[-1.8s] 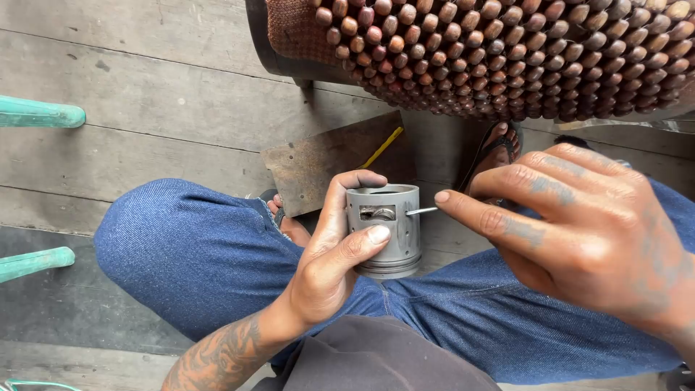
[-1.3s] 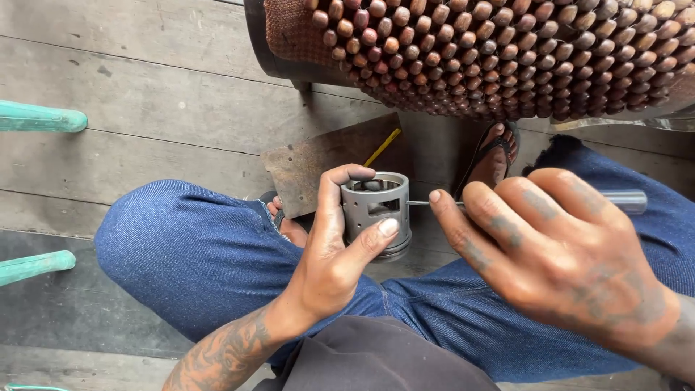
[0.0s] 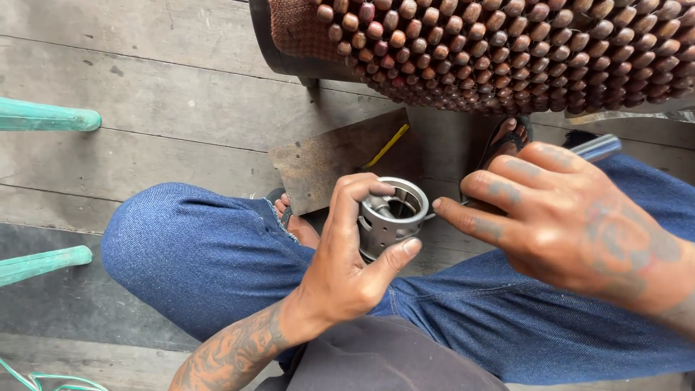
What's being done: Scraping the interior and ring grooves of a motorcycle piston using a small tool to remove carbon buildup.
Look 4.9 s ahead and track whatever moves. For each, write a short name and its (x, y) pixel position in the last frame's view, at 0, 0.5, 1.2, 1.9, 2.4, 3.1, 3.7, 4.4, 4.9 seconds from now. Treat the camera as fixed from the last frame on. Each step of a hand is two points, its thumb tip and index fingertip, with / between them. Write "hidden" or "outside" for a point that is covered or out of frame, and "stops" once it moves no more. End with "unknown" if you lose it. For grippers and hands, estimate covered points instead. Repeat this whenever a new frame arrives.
gray metal motorcycle piston: (390, 218) (378, 216) (382, 228) (366, 240) (378, 322) (371, 223) (378, 219) (374, 211) (375, 205)
thin screwdriver-like scraper with blue handle: (465, 201) (444, 225) (461, 208) (455, 206) (483, 223) (483, 193) (418, 228) (419, 216) (417, 215)
left hand: (411, 242)/(391, 189) (408, 245)/(374, 203) (400, 258)/(379, 193) (349, 248)/(370, 183) (356, 342)/(412, 312) (349, 220)/(378, 171) (366, 222)/(379, 165) (374, 220)/(370, 162) (389, 228)/(372, 164)
right hand: (499, 234)/(447, 197) (460, 235)/(429, 232) (486, 232)/(436, 208) (478, 220)/(485, 211) (483, 228)/(520, 235) (501, 206)/(472, 205) (462, 241)/(433, 214) (452, 213)/(443, 207) (457, 210)/(440, 196)

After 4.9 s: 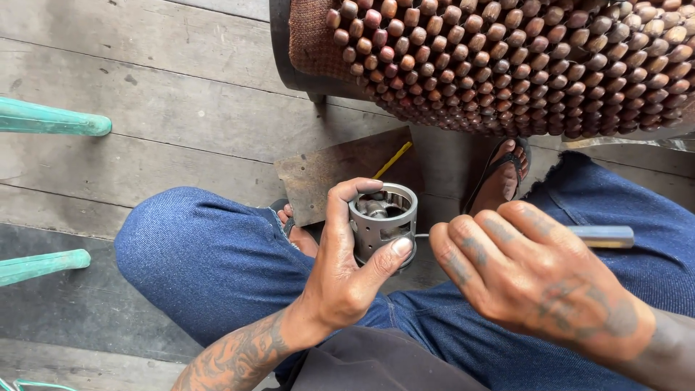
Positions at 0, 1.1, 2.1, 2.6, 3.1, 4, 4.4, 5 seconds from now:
gray metal motorcycle piston: (384, 225) (395, 236) (412, 270) (420, 283) (403, 266) (354, 221) (368, 220) (367, 225)
thin screwdriver-like scraper with blue handle: (425, 236) (431, 250) (509, 187) (477, 191) (498, 129) (475, 203) (465, 230) (461, 240)
left hand: (397, 248)/(382, 185) (404, 257)/(387, 188) (392, 275)/(426, 229) (403, 301)/(442, 236) (396, 273)/(414, 207) (333, 210)/(370, 161) (348, 223)/(369, 159) (342, 227)/(374, 164)
right hand: (463, 232)/(447, 218) (461, 259)/(449, 249) (511, 123)/(459, 150) (476, 127)/(429, 145) (511, 170)/(463, 157) (507, 244)/(484, 195) (519, 260)/(478, 228) (517, 264)/(471, 240)

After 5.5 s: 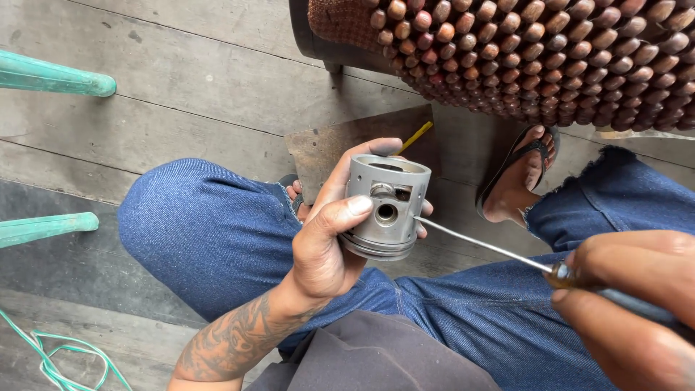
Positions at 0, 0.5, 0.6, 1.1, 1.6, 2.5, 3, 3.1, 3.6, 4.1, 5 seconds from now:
gray metal motorcycle piston: (384, 206) (383, 205) (384, 202) (381, 201) (377, 196) (397, 209) (397, 210) (399, 211) (396, 216) (386, 210) (394, 222)
thin screwdriver-like scraper with blue handle: (545, 268) (544, 279) (540, 268) (539, 238) (530, 220) (547, 235) (539, 227) (543, 229) (552, 240) (501, 233) (530, 238)
left hand: (360, 208)/(395, 141) (359, 208)/(389, 134) (360, 201)/(389, 134) (360, 198)/(390, 138) (353, 187)/(388, 135) (374, 202)/(410, 154) (378, 203)/(411, 159) (377, 202)/(412, 158) (373, 206)/(418, 160) (357, 199)/(408, 149) (366, 205)/(416, 163)
right hand: (540, 302)/(557, 301) (548, 324)/(561, 288) (553, 309)/(563, 267) (584, 257)/(576, 210) (575, 261)/(587, 167) (598, 237)/(594, 154) (595, 286)/(552, 171) (596, 247)/(561, 186) (590, 255)/(566, 217) (544, 261)/(510, 219) (538, 276)/(483, 227)

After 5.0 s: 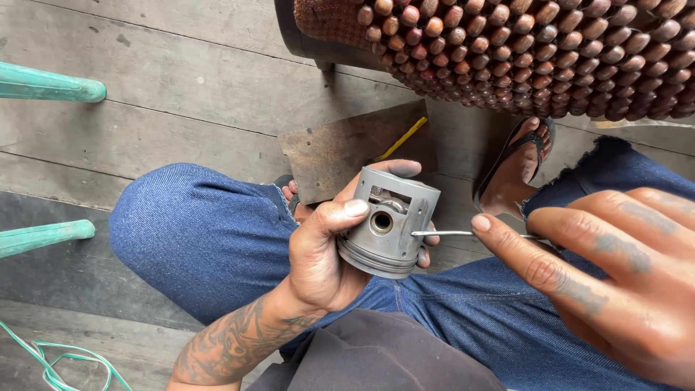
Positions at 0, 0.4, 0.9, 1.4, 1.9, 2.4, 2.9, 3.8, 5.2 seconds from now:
gray metal motorcycle piston: (389, 223) (385, 217) (385, 221) (382, 213) (369, 199) (372, 202) (378, 202) (377, 203) (379, 227)
thin screwdriver-like scraper with blue handle: (527, 237) (520, 243) (460, 253) (503, 257) (496, 264) (521, 266) (523, 250) (520, 260) (526, 232)
left hand: (360, 207)/(411, 162) (355, 204)/(404, 162) (354, 214)/(405, 155) (354, 203)/(397, 152) (345, 196)/(378, 138) (345, 194)/(383, 140) (354, 198)/(387, 144) (355, 198)/(386, 144) (348, 218)/(400, 163)
right hand: (536, 275)/(479, 227) (542, 251)/(480, 228) (526, 290)/(479, 246) (528, 265)/(478, 257) (523, 338)/(491, 289) (542, 299)/(541, 274) (531, 289)/(542, 227) (550, 297)/(541, 209) (559, 246)/(539, 154)

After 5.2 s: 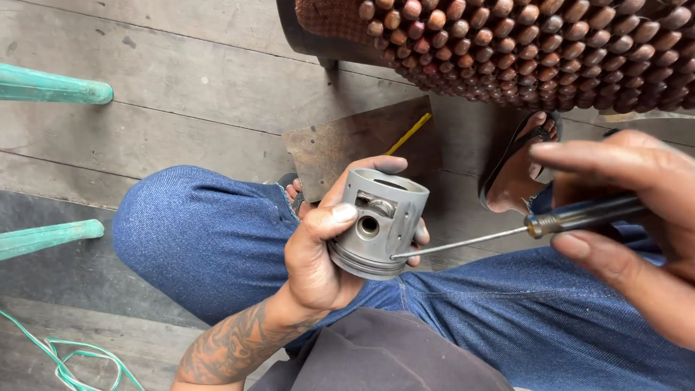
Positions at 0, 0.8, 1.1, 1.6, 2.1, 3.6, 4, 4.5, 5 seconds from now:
gray metal motorcycle piston: (379, 224) (383, 215) (366, 208) (367, 206) (357, 208) (364, 214) (368, 216) (372, 219) (381, 221)
thin screwdriver-like scraper with blue handle: (528, 228) (539, 223) (524, 262) (488, 253) (479, 250) (477, 245) (480, 251) (482, 255) (476, 254)
left hand: (347, 214)/(400, 160) (355, 202)/(400, 155) (339, 202)/(373, 143) (344, 203)/(369, 140) (366, 244)/(340, 143) (364, 246)/(351, 142) (366, 251)/(355, 147) (372, 251)/(360, 148) (379, 254)/(370, 153)
right hand: (562, 241)/(541, 148) (571, 239)/(564, 207) (540, 279)/(530, 246) (515, 290)/(501, 254) (509, 261)/(492, 236) (493, 250)/(499, 236) (493, 262)/(500, 249) (496, 262)/(503, 245) (497, 255)/(496, 242)

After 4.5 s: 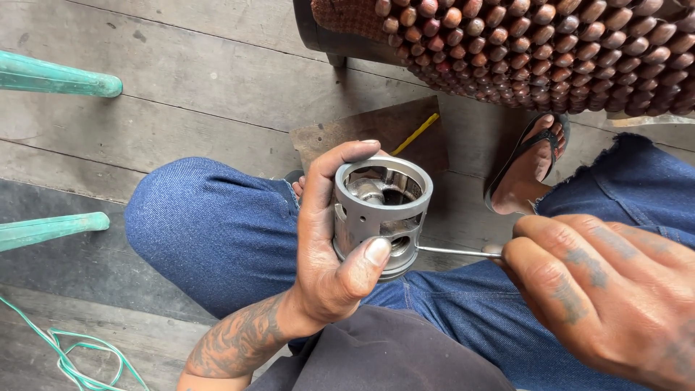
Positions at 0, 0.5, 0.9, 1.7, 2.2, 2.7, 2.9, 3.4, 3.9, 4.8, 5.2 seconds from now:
gray metal motorcycle piston: (381, 216) (391, 219) (395, 219) (401, 218) (403, 219) (401, 217) (405, 219) (402, 217) (414, 224) (404, 219) (404, 218)
thin screwdriver-like scraper with blue handle: (492, 255) (486, 254) (486, 254) (477, 249) (474, 250) (469, 251) (470, 251) (465, 243) (612, 198) (479, 245) (471, 241)
left hand: (381, 248)/(370, 144) (389, 252)/(380, 149) (396, 248)/(386, 151) (399, 246)/(393, 152) (401, 250)/(396, 153) (393, 236)/(394, 150) (390, 224)/(407, 155) (386, 220)/(404, 151) (388, 211)/(439, 168) (363, 195)/(432, 162) (381, 202)/(426, 161)
right hand: (506, 262)/(514, 245) (507, 255)/(507, 242) (515, 266)/(504, 257) (510, 266)/(497, 242) (510, 270)/(491, 243) (502, 270)/(489, 253) (498, 259)/(488, 250) (498, 249)/(485, 230) (633, 202)/(600, 192) (505, 257)/(496, 234) (511, 251)/(490, 243)

